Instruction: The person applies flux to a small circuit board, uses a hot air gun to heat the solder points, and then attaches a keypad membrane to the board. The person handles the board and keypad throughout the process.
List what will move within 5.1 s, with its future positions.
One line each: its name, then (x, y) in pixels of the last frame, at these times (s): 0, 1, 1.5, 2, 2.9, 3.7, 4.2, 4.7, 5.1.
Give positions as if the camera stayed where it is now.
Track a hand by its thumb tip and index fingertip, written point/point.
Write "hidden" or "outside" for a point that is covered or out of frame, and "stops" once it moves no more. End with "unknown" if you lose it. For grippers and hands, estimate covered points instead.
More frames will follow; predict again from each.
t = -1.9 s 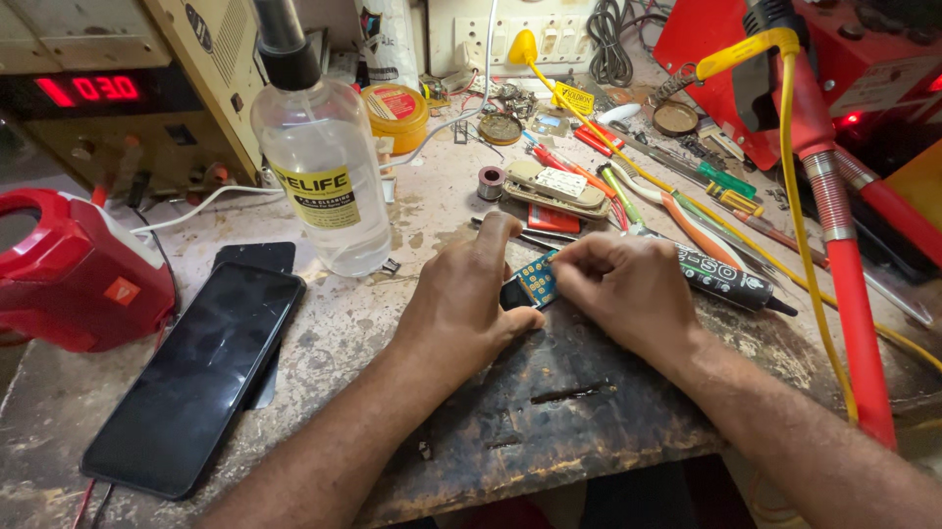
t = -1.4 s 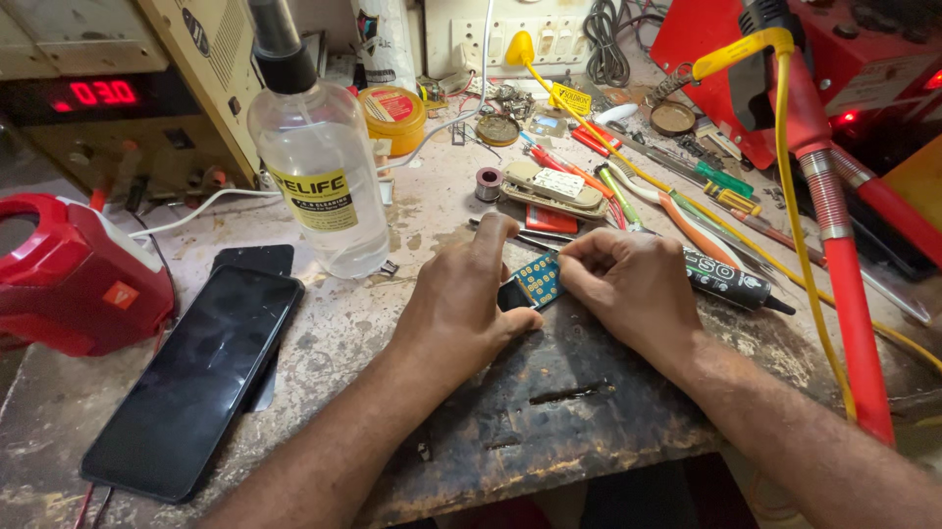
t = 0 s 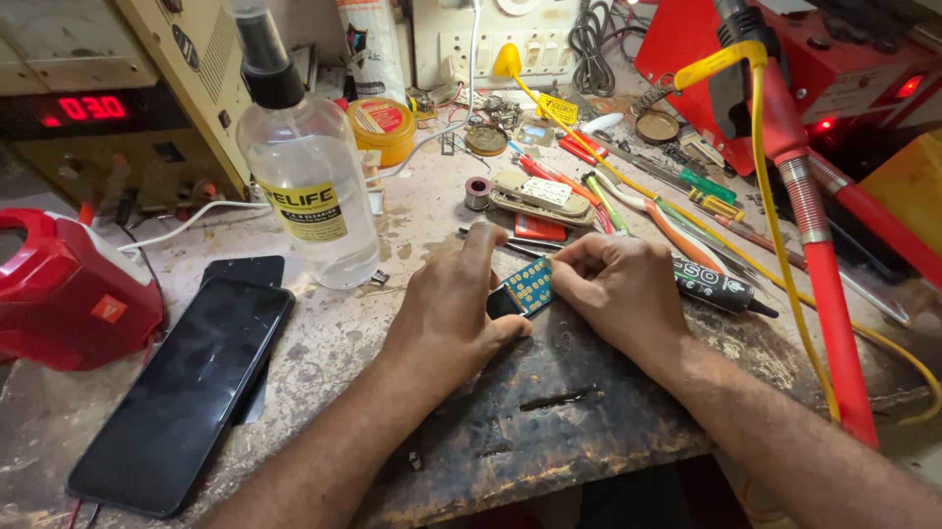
small blue phone circuit board: (520, 291) (520, 290) (517, 291) (511, 290) (512, 290) (515, 292) (487, 291) (479, 283) (478, 272)
left hand: (528, 333)/(501, 237) (530, 333)/(499, 236) (531, 334)/(500, 239) (527, 332)/(500, 237) (526, 329)/(492, 227) (526, 331)/(491, 229) (467, 301)/(468, 237) (475, 305)/(464, 219) (478, 294)/(457, 210)
right hand: (552, 268)/(554, 260) (552, 271)/(553, 264) (547, 272)/(546, 263) (531, 286)/(532, 275) (534, 302)/(532, 294) (551, 283)/(550, 275) (573, 272)/(577, 264) (545, 218)/(549, 197) (552, 193)/(558, 192)

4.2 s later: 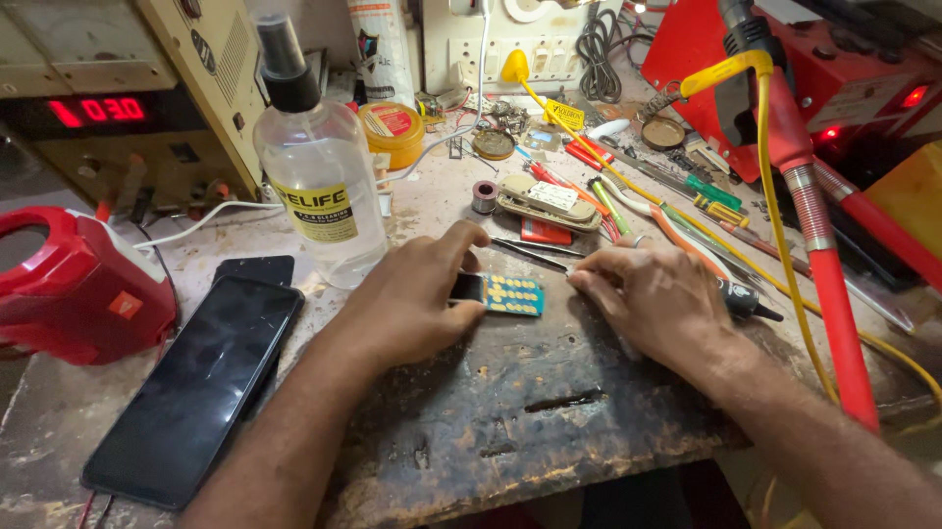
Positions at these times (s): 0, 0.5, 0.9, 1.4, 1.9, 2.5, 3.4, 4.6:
small blue phone circuit board: (493, 294) (483, 285) (481, 275) (507, 287) (504, 267) stops
white keypad membrane: (552, 195) (550, 196) (552, 195) (581, 161) (580, 159) (581, 157) (516, 240) (508, 233)
small black oval component: hidden hidden hidden (565, 144) (564, 143) (566, 141) (499, 221) (515, 326)
left hand: (474, 304)/(475, 240) (481, 308)/(471, 223) (484, 297)/(465, 214) (508, 308)/(482, 217) (505, 292)/(475, 200) (501, 293)/(469, 201) (490, 228)/(494, 223) (489, 235)/(495, 234)
right hand: (579, 277)/(583, 269) (551, 223)/(555, 201) (559, 198)/(564, 197) (593, 147)/(591, 154) (595, 146)/(594, 155) (595, 144)/(594, 153) (534, 218)/(535, 233) (532, 217)/(527, 229)

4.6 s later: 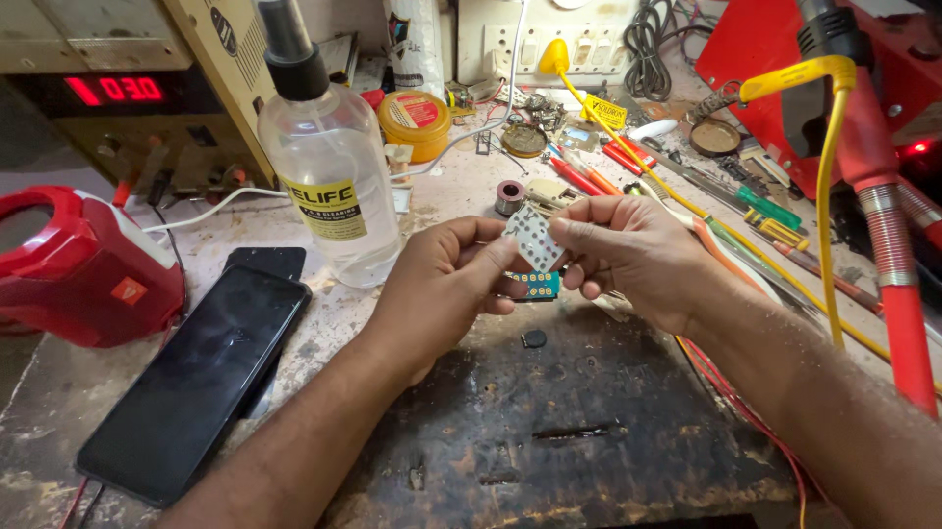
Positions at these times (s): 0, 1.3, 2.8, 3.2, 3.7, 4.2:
white keypad membrane: (533, 240) (517, 250) (533, 355) (515, 344) (541, 360) (543, 357)
small black oval component: (533, 338) (533, 338) hidden (572, 325) (613, 314) hidden
small thin metal blade: (606, 306) (606, 306) hidden hidden hidden (571, 346)
left hand: (512, 241)/(520, 239) (510, 246)/(496, 226) (525, 379)/(544, 314) (502, 359)/(505, 326) (535, 369)/(520, 332) (535, 366)/(522, 340)
right hand: (561, 223)/(555, 236) (552, 258)/(533, 215) (583, 308)/(560, 292) (542, 367)/(524, 324) (615, 298)/(614, 281) (588, 343)/(580, 318)

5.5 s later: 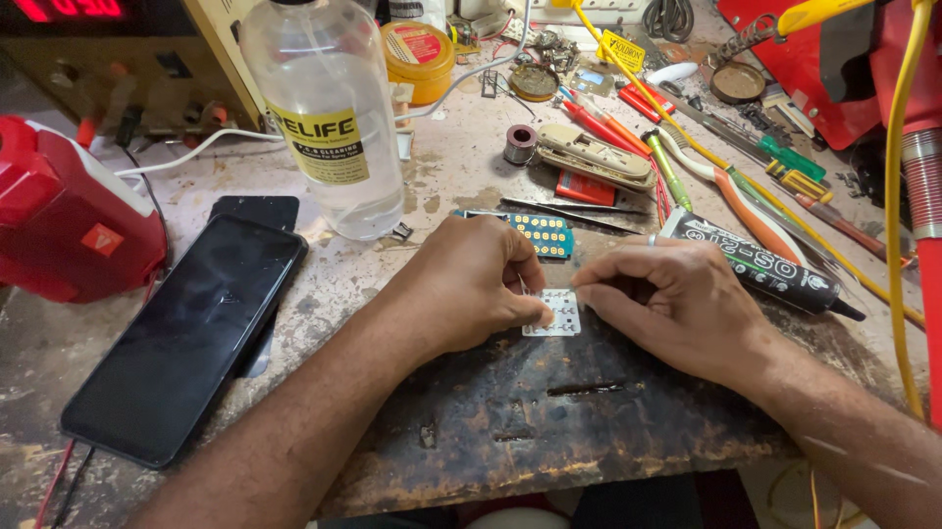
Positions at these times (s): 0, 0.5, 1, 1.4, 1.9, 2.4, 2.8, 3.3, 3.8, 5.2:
white keypad membrane: (552, 313) (551, 313) (550, 312) (551, 313) (550, 312) (550, 312) (549, 311) (550, 311) (549, 310) (541, 282)
left hand: (547, 319)/(531, 294) (546, 320)/(531, 295) (546, 319)/(532, 293) (544, 318)/(529, 294) (545, 319)/(529, 294) (545, 319)/(528, 296) (545, 318)/(529, 294) (543, 318)/(528, 296) (543, 317)/(529, 294) (535, 279)/(539, 252)
right hand: (588, 294)/(582, 282) (585, 298)/(580, 286) (584, 295)/(582, 282) (586, 299)/(580, 288) (581, 298)/(576, 287) (578, 302)/(573, 291) (579, 296)/(576, 288) (584, 293)/(580, 282) (585, 296)/(580, 286) (607, 269)/(605, 239)

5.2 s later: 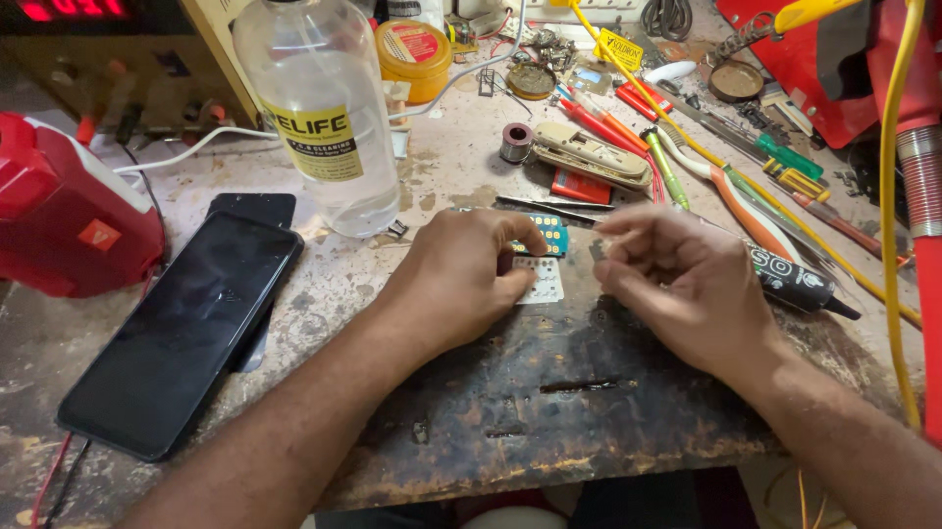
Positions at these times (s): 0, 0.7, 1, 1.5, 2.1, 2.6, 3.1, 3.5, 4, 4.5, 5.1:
right hand: (603, 268)/(602, 239) (576, 279)/(571, 265) (575, 283)/(571, 267) (573, 286)/(569, 271) (573, 285)/(569, 270) (576, 284)/(572, 272) (577, 284)/(572, 270) (577, 286)/(572, 271) (575, 282)/(571, 266) (573, 274)/(573, 262) (577, 282)/(574, 266)

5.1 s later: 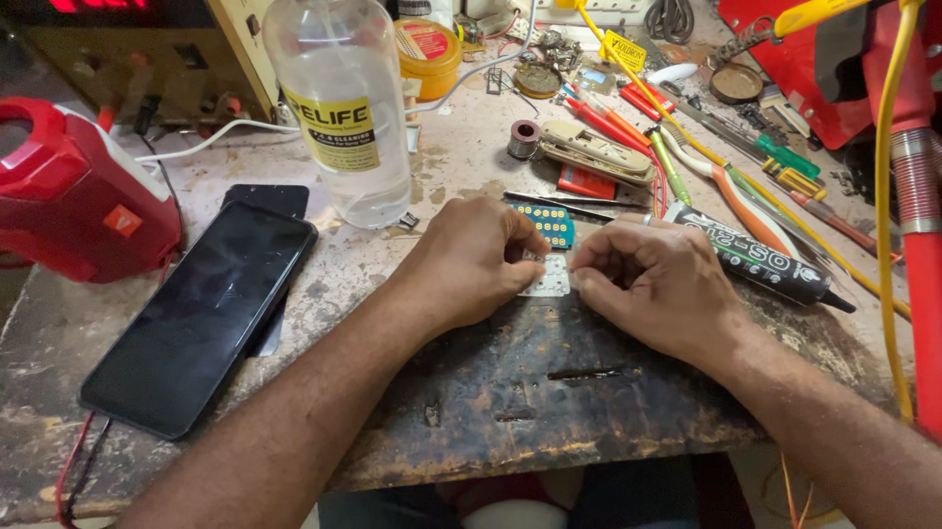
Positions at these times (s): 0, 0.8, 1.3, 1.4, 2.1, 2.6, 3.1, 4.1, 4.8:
small thin metal blade: (571, 272) (567, 270) (570, 267) (568, 274) (571, 287) (565, 291) (567, 281) hidden (557, 289)
left hand: (535, 271)/(536, 252) (540, 272)/(537, 252) (540, 271)/(539, 250) (541, 272)/(539, 251) (541, 270)/(538, 249) (540, 270)/(538, 250) (546, 255)/(542, 246) (512, 274)/(504, 263) (510, 271)/(512, 264)
right hand: (581, 277)/(578, 262) (576, 276)/(573, 264) (577, 277)/(573, 265) (578, 274)/(573, 263) (589, 291)/(579, 273) (583, 298)/(575, 280) (583, 287)/(576, 272) (590, 276)/(584, 249) (577, 298)/(568, 282)

